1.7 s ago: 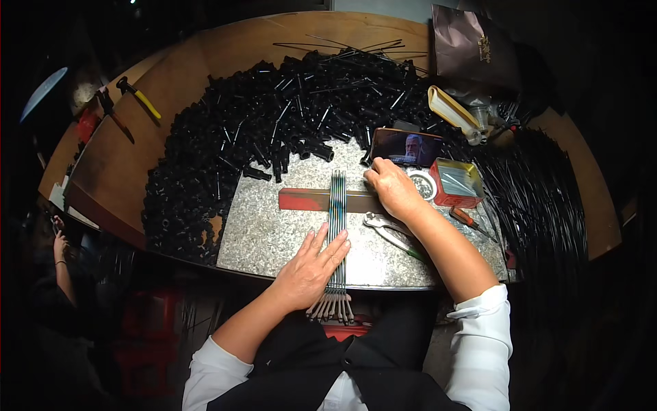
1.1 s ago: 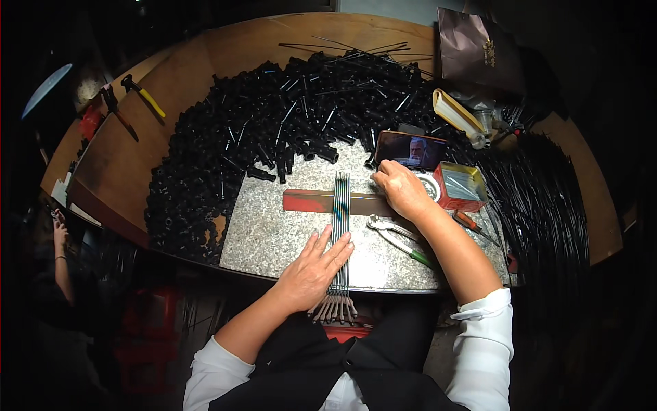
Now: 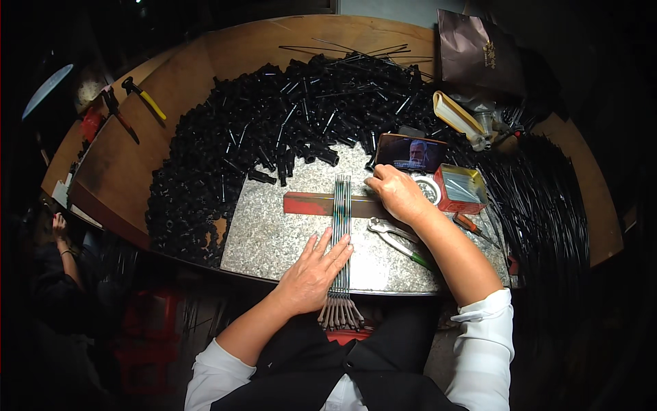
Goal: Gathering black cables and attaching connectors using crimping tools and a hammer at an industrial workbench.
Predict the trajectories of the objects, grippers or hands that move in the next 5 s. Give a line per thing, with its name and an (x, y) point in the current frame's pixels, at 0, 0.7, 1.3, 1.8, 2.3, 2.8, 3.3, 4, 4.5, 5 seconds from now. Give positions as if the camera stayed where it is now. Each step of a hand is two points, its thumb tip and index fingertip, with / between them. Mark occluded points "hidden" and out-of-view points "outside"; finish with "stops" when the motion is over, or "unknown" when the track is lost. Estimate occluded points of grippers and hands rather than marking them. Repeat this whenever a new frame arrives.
short thin silver wire: hidden hidden hidden hidden hidden (396, 167) (362, 178) (354, 178) stops
left hand: (338, 286)/(350, 247) (352, 302)/(349, 247) (350, 300)/(350, 247) (340, 292)/(353, 249) (335, 287)/(351, 248) (343, 296)/(351, 247) (338, 288)/(351, 248) (350, 297)/(348, 249) (329, 275)/(351, 248) unknown
right hand: (378, 189)/(373, 183) (369, 189)/(364, 182) (367, 187)/(365, 183) (428, 163)/(427, 159) (473, 186)/(471, 188) (411, 182)/(407, 177) (381, 187)/(376, 179) (372, 186)/(365, 177) (368, 185)/(361, 174) (369, 185)/(360, 175)

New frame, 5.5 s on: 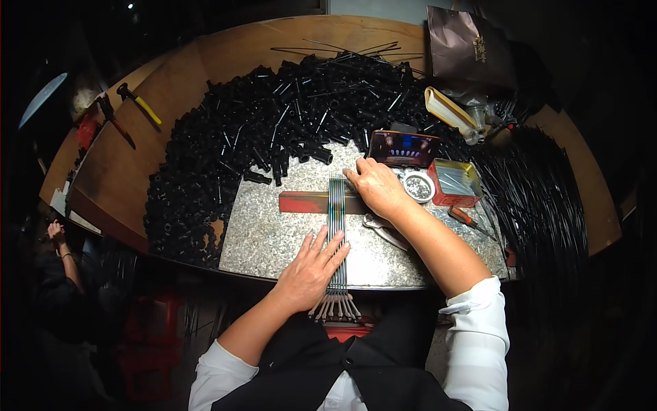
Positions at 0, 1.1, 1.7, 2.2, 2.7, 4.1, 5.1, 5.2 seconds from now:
bundle of thin black metal ribs: hidden (337, 246) (336, 249) (334, 258) (328, 259) (334, 262) (320, 259) (322, 258)
short thin silver wire: hidden hidden hidden (452, 183) (396, 223) (366, 274) (356, 295) (348, 300)
right hand: (359, 181)/(348, 170) (368, 184)/(348, 169) (466, 181)/(464, 181) (458, 186)/(460, 181) (413, 220)/(409, 213) (401, 281)/(389, 271) (405, 300)/(379, 281) (395, 307)/(372, 292)

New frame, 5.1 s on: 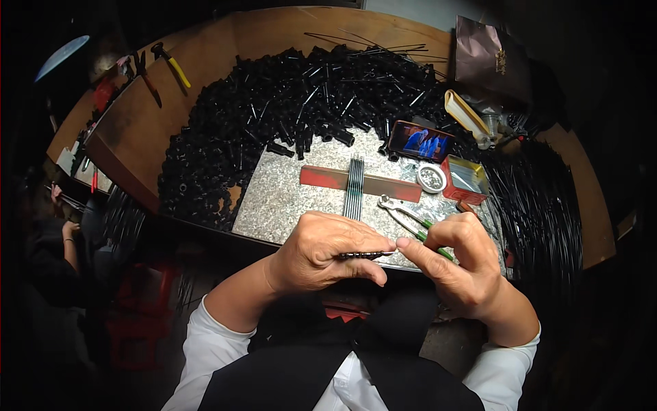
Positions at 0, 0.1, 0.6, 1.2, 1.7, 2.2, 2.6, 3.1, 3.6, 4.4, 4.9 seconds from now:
bundle of thin black metal ribs: (352, 216) (354, 215) (363, 228) (350, 244) (352, 251) (424, 177) (312, 201) (356, 242) (405, 244) (374, 277) (376, 287)
left hand: (381, 285)/(387, 246) (378, 298)/(387, 250) (365, 287)/(368, 261) (354, 271)/(353, 251) (353, 280)/(363, 244) (399, 245)/(397, 226) (330, 192)/(334, 195) (328, 230)/(347, 231) (372, 299)/(381, 294) (405, 247)/(423, 215) (379, 280)/(371, 205)
right hand: (423, 263)/(407, 237) (415, 269)/(400, 246) (363, 285)/(353, 244) (364, 277)/(361, 258) (358, 252)/(368, 240) (531, 25)/(515, 5) (407, 223)/(406, 198) (399, 230)/(376, 228) (386, 250)/(389, 251) (364, 294)/(355, 279) (363, 244)/(363, 245)

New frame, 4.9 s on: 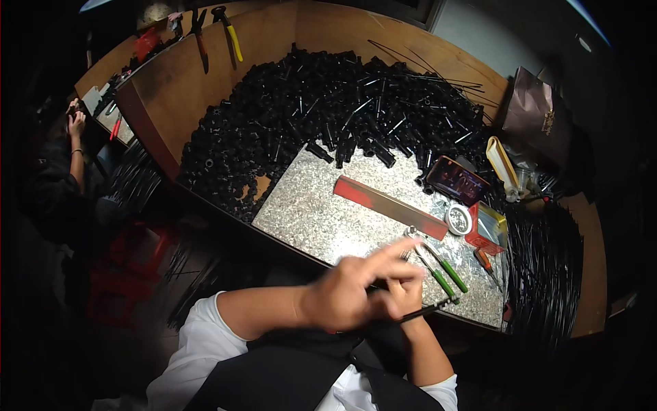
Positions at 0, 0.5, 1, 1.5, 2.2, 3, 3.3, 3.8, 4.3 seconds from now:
bundle of thin black metal ribs: (385, 313) (374, 303) (375, 294) (375, 297) (370, 303) stops
small black plastic notched cap: hidden hidden (284, 132) (320, 163) (361, 233) (367, 239) (364, 234) (373, 233) (377, 234)
left hand: (407, 317)/(413, 239) (279, 128)/(273, 109) (286, 137)/(288, 124) (326, 166)/(327, 160) (361, 217)/(368, 211) (377, 240)/(383, 232) (366, 226)/(375, 214) (371, 228)/(381, 215) (376, 228)/(385, 215)
right hand: (383, 269)/(382, 270) (386, 265)/(382, 273) (379, 266)/(375, 271) (382, 263)/(378, 270) (380, 266)/(374, 274) (380, 268)/(374, 274) (380, 266)/(371, 275) stops

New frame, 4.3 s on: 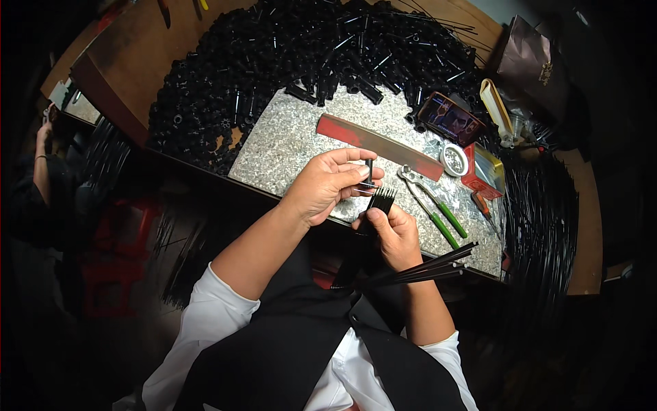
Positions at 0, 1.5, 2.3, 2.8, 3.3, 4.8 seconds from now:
left hand: (366, 168)/(374, 154) (366, 170)/(374, 158) (365, 181)/(376, 174) (369, 202)/(374, 183) (364, 202)/(374, 189) (362, 194)/(380, 196)

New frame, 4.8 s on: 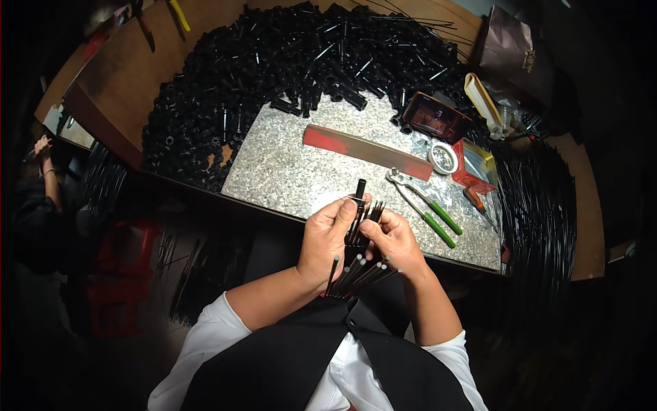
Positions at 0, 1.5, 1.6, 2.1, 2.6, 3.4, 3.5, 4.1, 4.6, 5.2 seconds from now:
bundle of thin black metal ribs: (354, 252) (346, 255) (349, 255) (348, 254) (349, 248) (358, 241) (357, 241) (354, 239) (351, 237) (361, 247)
small black plastic notched cap: (359, 192) (354, 191) (358, 192) (354, 191) (354, 190) (367, 180) (371, 181) (368, 183) (365, 184) (379, 190)
black plastic runner sleeve: hidden hidden hidden hidden hidden hidden hidden hidden (350, 108) (382, 155)
left hand: (349, 201)/(368, 201) (338, 191)/(363, 196) (342, 192)/(369, 199) (342, 195)/(365, 200) (339, 193)/(361, 196) (355, 185)/(381, 186) (358, 184)/(382, 187) unknown
right hand: (360, 224)/(358, 227) (353, 220)/(349, 233) (354, 219)/(351, 234) (354, 221)/(353, 226) (380, 264)/(380, 231) (352, 243)/(353, 247) (352, 254)/(356, 251) (357, 106)/(354, 95) (350, 114)/(357, 105) (392, 151)/(382, 124)

